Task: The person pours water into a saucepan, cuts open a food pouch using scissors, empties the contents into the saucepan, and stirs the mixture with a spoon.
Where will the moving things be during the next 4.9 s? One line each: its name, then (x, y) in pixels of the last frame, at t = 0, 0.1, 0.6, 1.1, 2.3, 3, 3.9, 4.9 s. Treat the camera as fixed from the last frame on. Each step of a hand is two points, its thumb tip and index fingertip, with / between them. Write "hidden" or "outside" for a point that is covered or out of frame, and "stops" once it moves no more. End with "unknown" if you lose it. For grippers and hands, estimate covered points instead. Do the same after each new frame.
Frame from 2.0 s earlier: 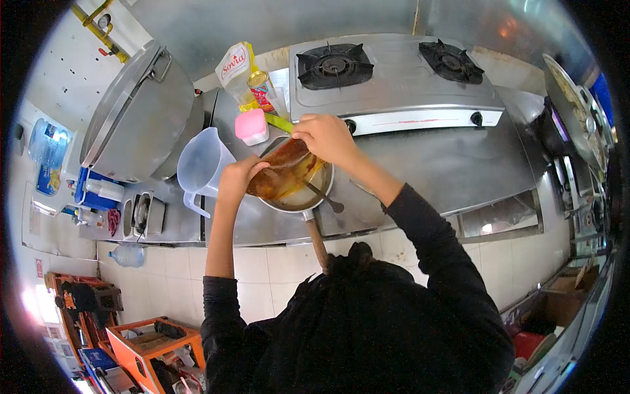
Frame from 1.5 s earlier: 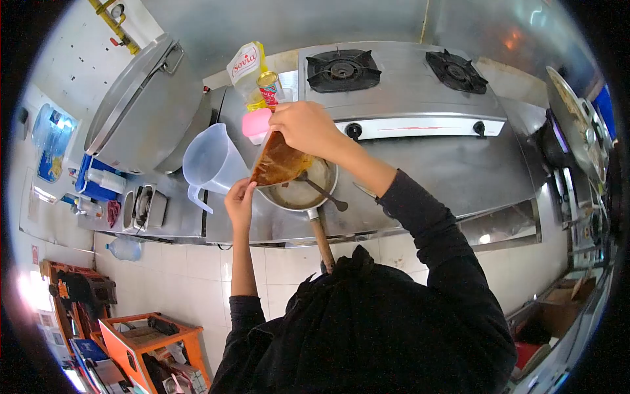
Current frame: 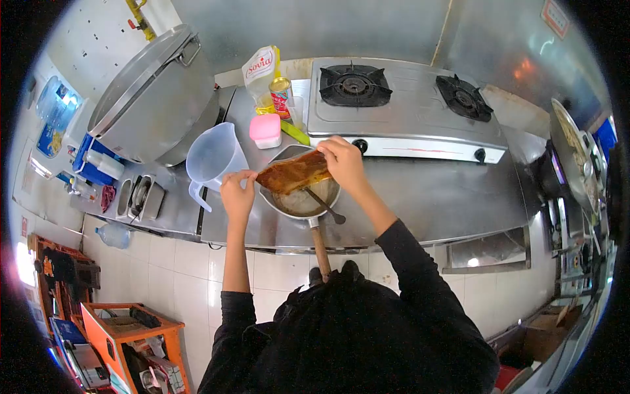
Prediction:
clear pouch of brown paste: (293, 173) (293, 172) (289, 163) (298, 170) (284, 171) (295, 155) (292, 157) (291, 160)
dark long-handled spoon: (324, 204) (324, 204) (324, 204) (324, 204) (324, 204) (322, 192) (334, 191) (330, 188)
left hand: (254, 177)/(253, 176) (257, 179)/(254, 177) (267, 174)/(264, 167) (260, 174)/(263, 171) (272, 171)/(271, 162) (273, 145)/(275, 143) (271, 143)/(271, 141) (267, 143)/(265, 142)
right hand: (323, 149)/(321, 147) (316, 145)/(313, 143) (301, 129)/(300, 126) (327, 136)/(326, 134) (286, 138)/(284, 136) (329, 204)/(333, 203) (348, 204)/(342, 205) (347, 199)/(339, 200)

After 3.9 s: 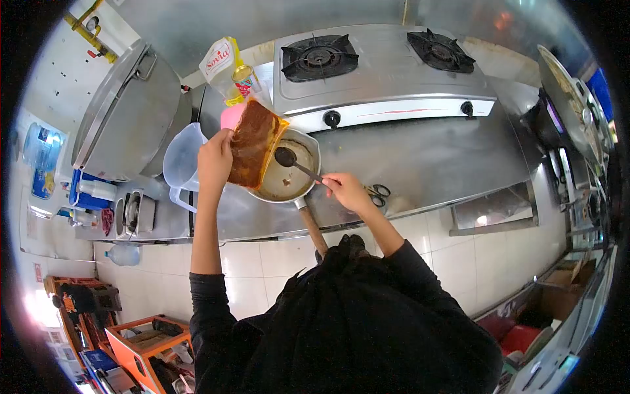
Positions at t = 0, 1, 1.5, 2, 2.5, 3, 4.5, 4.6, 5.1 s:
clear pouch of brown paste: (254, 144) (253, 147) (252, 148) (248, 144) (247, 141) (251, 142) (256, 157) stops
dark long-handled spoon: (305, 170) (302, 168) (308, 165) (306, 169) (302, 168) (298, 165) (295, 165) stops
left hand: (230, 134)/(231, 133) (225, 135)/(225, 135) (220, 136)/(222, 136) (219, 137)/(220, 136) (218, 136)/(220, 135) (223, 138)/(224, 135) (234, 135)/(234, 144) stops
right hand: (325, 181)/(319, 183) (323, 176)/(316, 179) (330, 171)/(322, 172) (330, 176)/(324, 179) (328, 176)/(324, 181) (321, 174)/(317, 176) (315, 177)/(303, 163) (314, 176)/(302, 163) (308, 177)/(297, 162)

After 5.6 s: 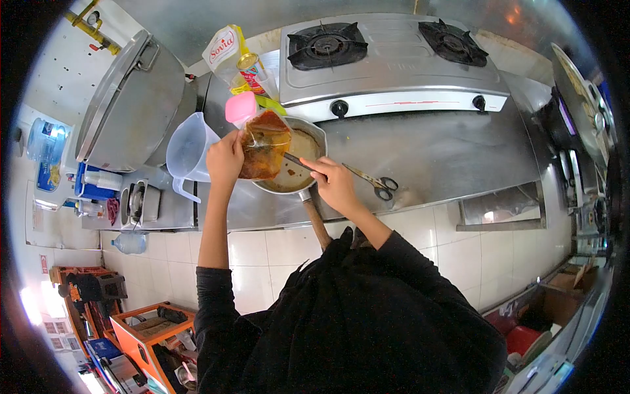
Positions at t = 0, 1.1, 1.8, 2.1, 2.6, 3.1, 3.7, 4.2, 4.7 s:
dark long-handled spoon: (293, 159) (296, 166) (299, 166) stops
right hand: (316, 174)/(304, 160) (319, 179)/(308, 167) (326, 181)/(315, 168) (323, 182)/(311, 168) (320, 184)/(309, 173) (326, 182)/(315, 169) (318, 183)/(309, 172) stops

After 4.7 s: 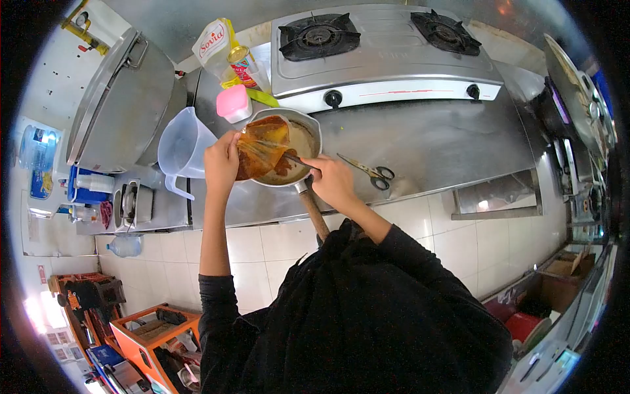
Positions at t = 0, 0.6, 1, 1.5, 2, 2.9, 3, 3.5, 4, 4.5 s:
left hand: (238, 134)/(237, 134) (227, 134)/(228, 133) (224, 130)/(226, 134) (240, 127)/(244, 131) (248, 127)/(255, 136) (252, 131)/(250, 130) (254, 133)/(253, 133) (253, 131)/(250, 129) (244, 121)/(242, 117) (252, 121)/(249, 116)
right hand: (315, 171)/(304, 161) (320, 173)/(310, 162) (327, 173)/(316, 162) (315, 167)/(310, 157) (312, 162)/(305, 153) (327, 162)/(317, 153) (328, 164)/(318, 155) (308, 170)/(299, 162) (309, 162)/(300, 154) (311, 160)/(302, 152)

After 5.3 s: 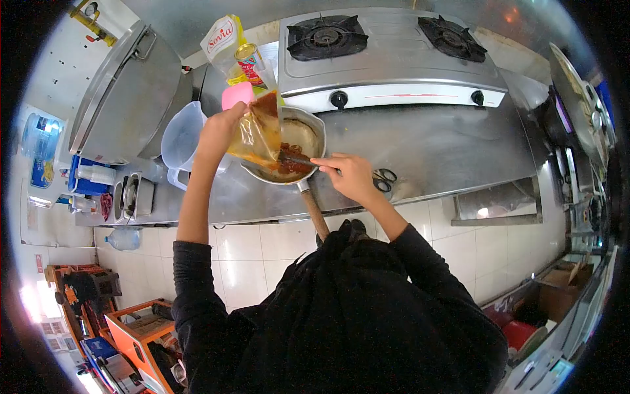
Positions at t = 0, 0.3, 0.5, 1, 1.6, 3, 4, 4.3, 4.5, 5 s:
clear pouch of brown paste: (257, 131) (268, 136) (276, 138) (271, 154) (274, 143) (272, 145) (268, 149) (268, 153) stops
dark long-handled spoon: (302, 162) (306, 158) (310, 154) (304, 154) (311, 158) (298, 164) (296, 149) stops
left hand: (242, 115)/(241, 110) (247, 115)/(246, 112) (250, 121)/(250, 115) (244, 130)/(245, 130) (243, 118)/(251, 110) (235, 130)/(245, 124) (227, 117)/(242, 114) (231, 117)/(248, 116) (226, 116)/(243, 113) (232, 120)/(250, 118)
right hand: (323, 169)/(316, 162) (317, 167)/(312, 155) (313, 160)/(312, 149) (323, 164)/(311, 156) (316, 165)/(312, 154) (305, 171)/(303, 160) (309, 157)/(305, 148) (306, 158)/(301, 146) stops

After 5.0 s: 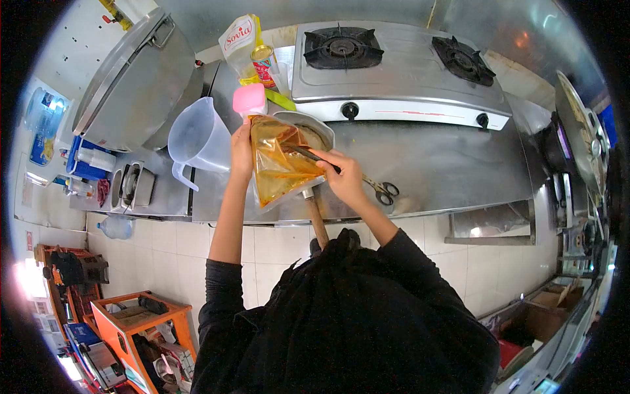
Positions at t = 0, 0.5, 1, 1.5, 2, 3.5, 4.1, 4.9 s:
dark long-handled spoon: (310, 155) (308, 159) (308, 161) (315, 163) (311, 161) (323, 164) (321, 167) (318, 159)
left hand: (246, 120)/(263, 120) (252, 121)/(270, 121) (247, 124)/(263, 127) (247, 123)/(264, 120) (245, 122)/(259, 125) (242, 122)/(255, 126) stops
right hand: (320, 164)/(314, 151) (317, 165)/(313, 153) (319, 169)/(315, 160) (321, 170)/(318, 159) (320, 167)/(317, 157) (337, 175)/(336, 166) (331, 175)/(327, 165) (323, 165)/(322, 157)

